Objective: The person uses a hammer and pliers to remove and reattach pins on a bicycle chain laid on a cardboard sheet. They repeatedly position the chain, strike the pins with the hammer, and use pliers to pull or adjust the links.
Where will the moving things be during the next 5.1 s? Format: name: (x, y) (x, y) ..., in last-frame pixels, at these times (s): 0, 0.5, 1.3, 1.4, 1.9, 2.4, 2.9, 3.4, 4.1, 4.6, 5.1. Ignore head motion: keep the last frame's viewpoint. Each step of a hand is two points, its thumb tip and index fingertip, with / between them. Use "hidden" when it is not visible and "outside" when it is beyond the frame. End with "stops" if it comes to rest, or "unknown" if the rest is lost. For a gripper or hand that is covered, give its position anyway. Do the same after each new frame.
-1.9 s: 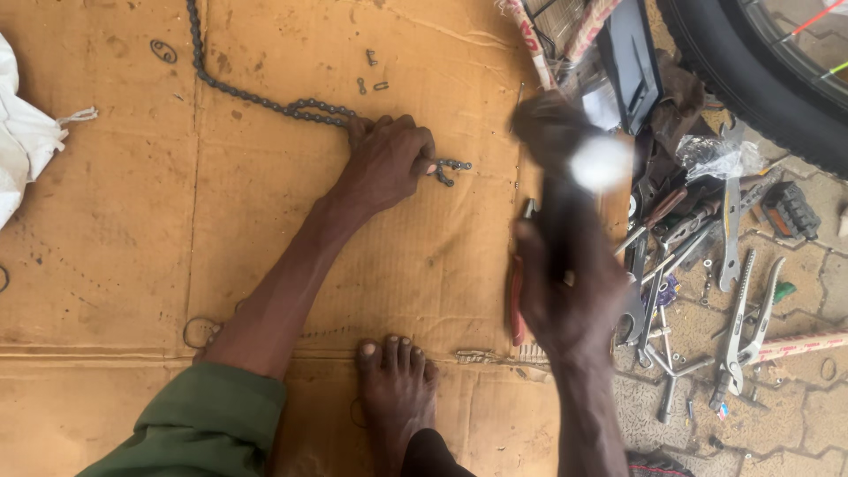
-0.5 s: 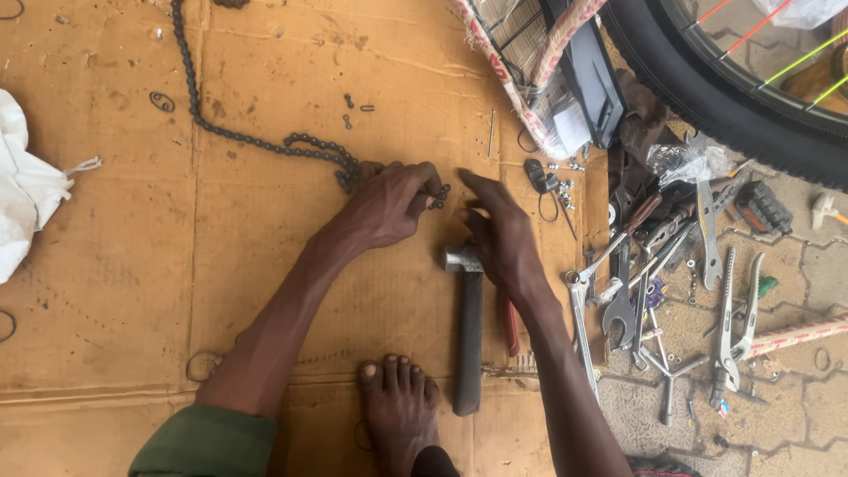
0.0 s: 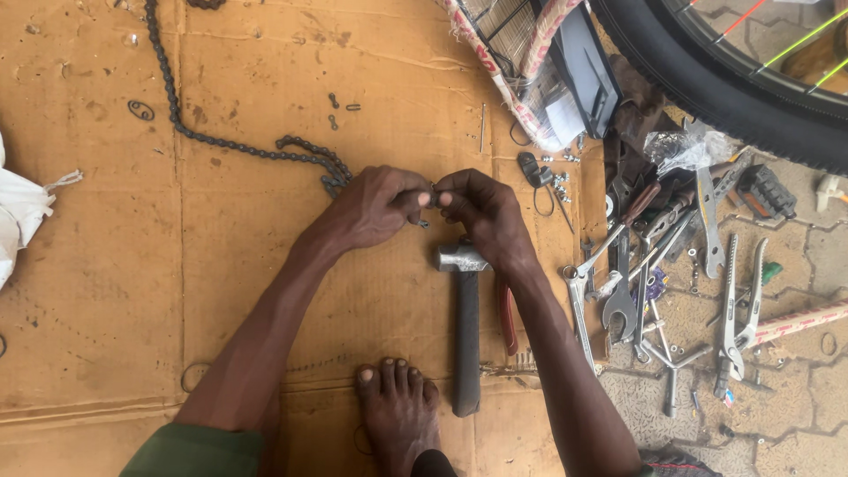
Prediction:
red-handled pliers: (505, 294) (523, 273) (475, 253) (475, 252) (474, 259) (463, 279) (457, 274) (469, 261) (596, 237) (500, 303) (500, 303)
long bicycle chain: (225, 143) (228, 139) (212, 146) (213, 148) (209, 148) (205, 149) stops
short piece of bicycle chain: (319, 151) (333, 140) (305, 182) (306, 182) (308, 183) (311, 186) (310, 184) (305, 157) (284, 147) (452, 169) (497, 211)
left hand: (429, 199)/(429, 203) (432, 185)/(436, 178) (417, 192)/(424, 187) (417, 194)/(424, 188) (420, 199)/(421, 193) (429, 198)/(428, 196) (430, 189)/(429, 186) (417, 188)/(424, 179) (366, 171)/(375, 173) (444, 181)/(460, 186) (456, 148)/(451, 131)
right hand: (441, 196)/(438, 194) (512, 272)/(548, 250) (467, 283)/(469, 258) (464, 281)/(469, 249) (461, 286)/(467, 264) (456, 317)/(453, 311) (447, 315)/(438, 286) (459, 289)/(456, 282) (572, 272)/(560, 244) (524, 243)/(527, 215) (484, 182)/(485, 170)

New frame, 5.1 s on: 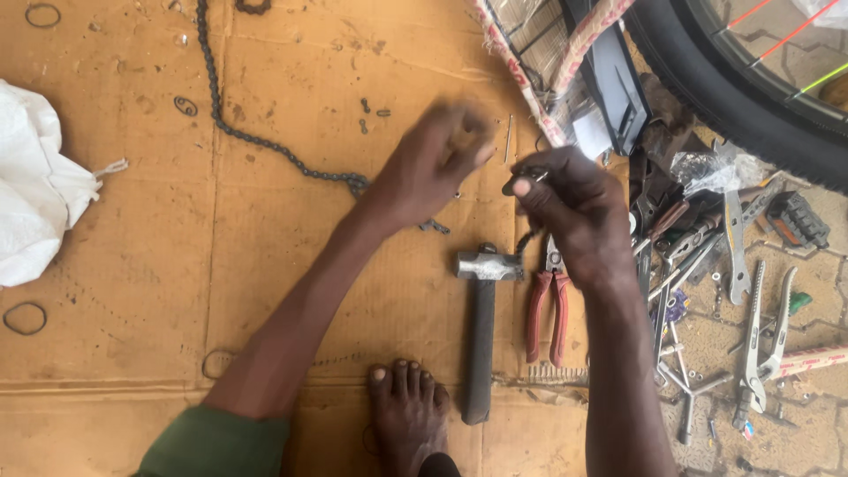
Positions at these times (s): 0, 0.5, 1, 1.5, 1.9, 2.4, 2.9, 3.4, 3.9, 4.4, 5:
short piece of bicycle chain: (529, 212) (518, 195) (478, 192) (460, 190) (457, 173) (452, 176) (496, 173) (518, 183) (525, 174) (496, 172) (518, 140)
left hand: (492, 151)/(488, 136) (441, 211)/(440, 205) (448, 182)/(453, 183) (441, 187)/(447, 191) (439, 173)/(448, 172) (436, 184)/(444, 182) (445, 198)/(443, 211) (440, 203)/(437, 226) (407, 231)/(422, 230) (417, 219)/(422, 223) (418, 190)/(414, 186)
right hand: (518, 184)/(519, 173) (509, 209)/(514, 183) (486, 206)/(488, 185) (470, 197)/(468, 184) (458, 182)/(461, 173) (460, 185)/(460, 179) (462, 208)/(458, 192) (460, 212)/(460, 207) (466, 228)/(453, 223) (461, 226)/(455, 215) (483, 181)/(456, 167)

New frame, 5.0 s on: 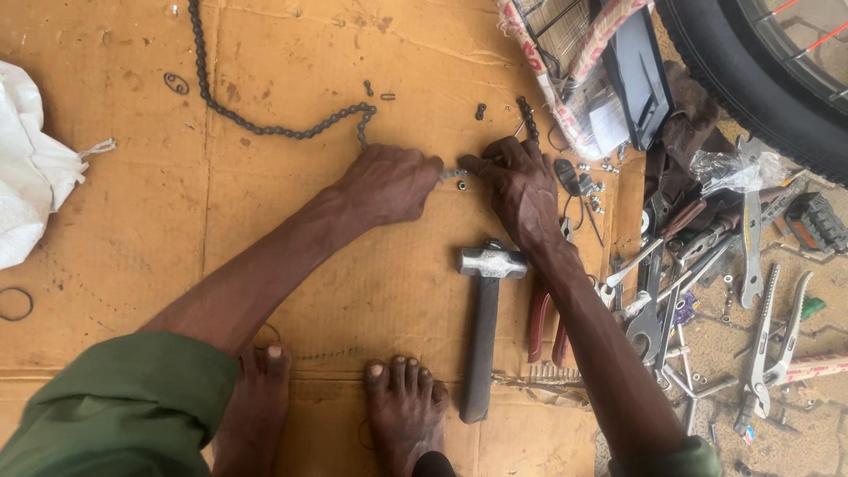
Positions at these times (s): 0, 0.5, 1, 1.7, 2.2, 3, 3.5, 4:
steel hammer with black handle: (485, 323) (485, 323) (485, 323) (429, 256) (450, 192) stops
long bicycle chain: (258, 130) (265, 123) (273, 94) (273, 97) (266, 82) (251, 25) (277, 20) (318, 79)
short piece of bicycle chain: (533, 134) (537, 136) (541, 151) (538, 171) (514, 99) (449, 113) (453, 110) (469, 100)
left hand: (423, 184)/(420, 179) (417, 178)/(418, 173) (413, 180)/(416, 175) (435, 171)/(426, 158) (406, 144)/(409, 133) (393, 148)/(375, 141) (370, 143)/(364, 155) (388, 148)/(380, 151)
right hand: (493, 176)/(465, 160) (497, 169)/(467, 148) (519, 196)/(519, 171) (418, 248)/(463, 194) (480, 139)/(473, 111) (468, 109)/(449, 98) (467, 113)/(455, 90) (513, 305)/(571, 270)

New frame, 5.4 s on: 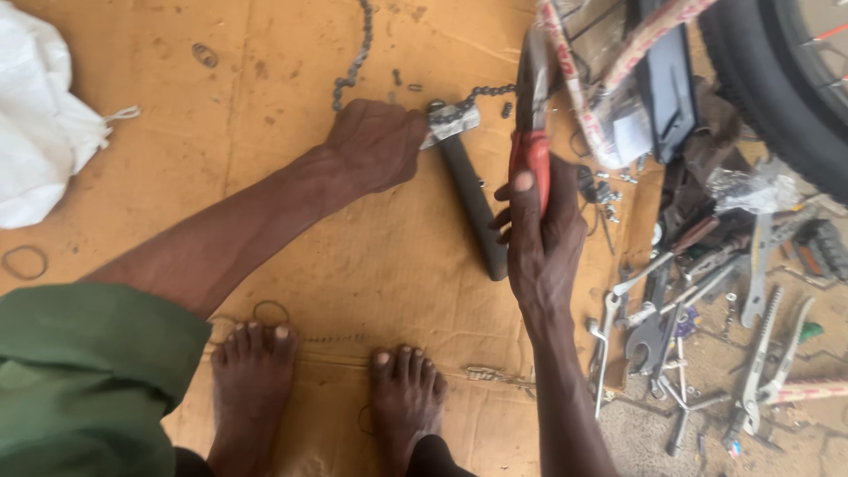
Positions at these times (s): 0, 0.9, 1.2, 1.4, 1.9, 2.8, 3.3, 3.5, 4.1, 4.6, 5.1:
red-handled pliers: (531, 143) (574, 274) stops
long bicycle chain: (366, 33) (365, 23) (364, 25) (363, 18) (361, 22) (352, 23) (355, 22) (356, 21) (357, 23) stops
small steel nut: (481, 179) (482, 185) (480, 184) (482, 184) (472, 162) (449, 114) (454, 111) (506, 109) (467, 102) (444, 114) (443, 112)
right hand: (531, 176)/(526, 155) (487, 188)/(482, 180) (485, 189)/(479, 180) (490, 192)/(482, 177) (494, 197)/(481, 175) (451, 117)/(450, 70) (449, 114)/(454, 71) (498, 109)/(503, 84) (460, 93)/(461, 81) (430, 112)/(434, 91) (421, 107)/(426, 83)

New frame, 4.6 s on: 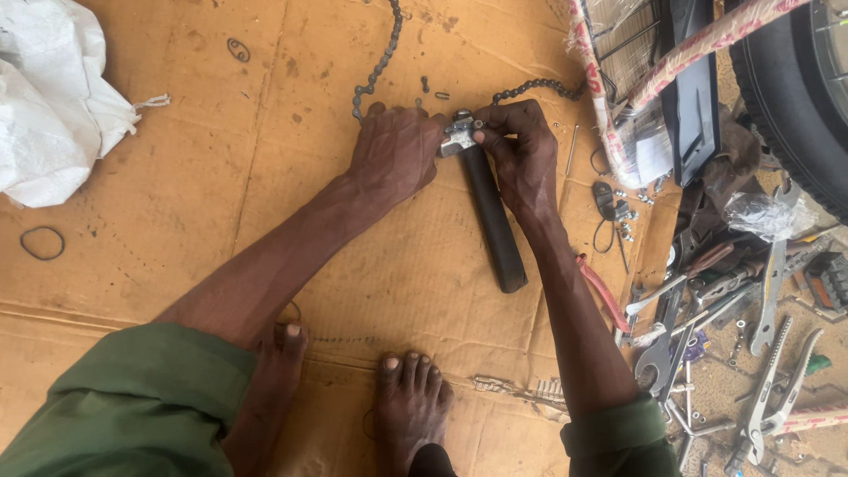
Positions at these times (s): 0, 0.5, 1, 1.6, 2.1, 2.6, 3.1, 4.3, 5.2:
red-handled pliers: (588, 274) (588, 274) (588, 274) (559, 234) (490, 169) (559, 211) (587, 212) stops
small steel nut: (477, 125) (477, 123) hidden hidden hidden hidden hidden (486, 137) (504, 135)
left hand: (426, 143)/(428, 141) (423, 144)/(428, 139) (426, 142)/(430, 140) (426, 146)/(425, 142) (420, 151)/(424, 144) (432, 143)/(427, 141) (428, 142)/(431, 139) (421, 162)/(435, 140) (422, 156)/(435, 137)
right hand: (464, 122)/(470, 102) (456, 116)/(463, 93) (492, 136)/(516, 95) (544, 250)/(555, 214) (483, 184)/(503, 132) (547, 213)/(565, 186) (495, 132)/(487, 107) (475, 141)/(485, 126) (500, 137)/(498, 114)

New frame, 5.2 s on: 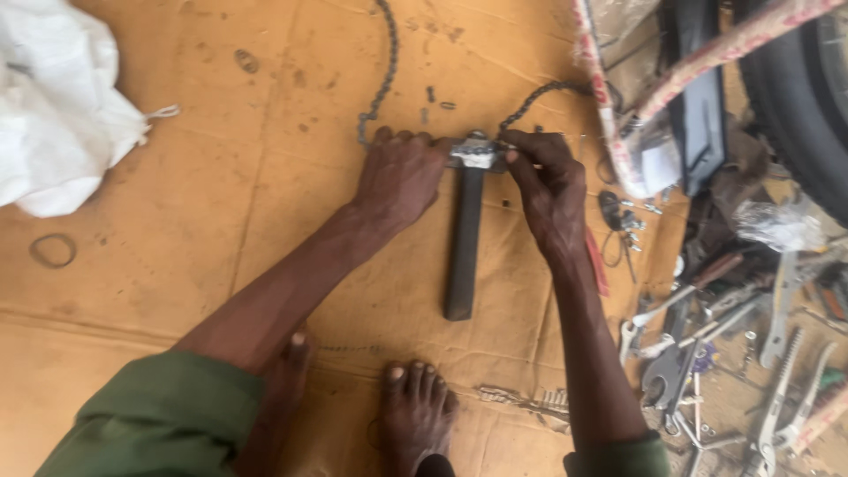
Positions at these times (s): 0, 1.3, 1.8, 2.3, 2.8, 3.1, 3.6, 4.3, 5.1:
red-handled pliers: (590, 244) (566, 222) (520, 176) (537, 202) (567, 241) stops
long bicycle chain: (394, 56) (392, 60) (389, 64) (392, 60) (393, 64) (396, 60) (402, 46) (402, 44) (406, 39)
short piece of bicycle chain: (541, 91) (541, 91) (541, 91) (541, 91) (541, 91) (541, 91) (506, 73) (503, 74) (561, 85)
small steel nut: (509, 148) hidden hidden hidden hidden hidden hidden (479, 153) (477, 149)
left hand: (427, 168)/(439, 149) (427, 163)/(433, 156) (430, 165)/(439, 156) (429, 165)/(443, 149) (428, 167)/(440, 155) (430, 165)/(430, 160) (430, 132)/(418, 140) (428, 139)/(425, 141) (433, 143)/(449, 136)
right hand: (504, 150)/(503, 128) (530, 255)/(590, 224) (516, 234)/(554, 184) (507, 235)/(560, 195) (505, 208)/(520, 191) (464, 171)/(477, 162) (411, 196)/(398, 178) (475, 144)/(480, 129) (492, 132)/(484, 120)

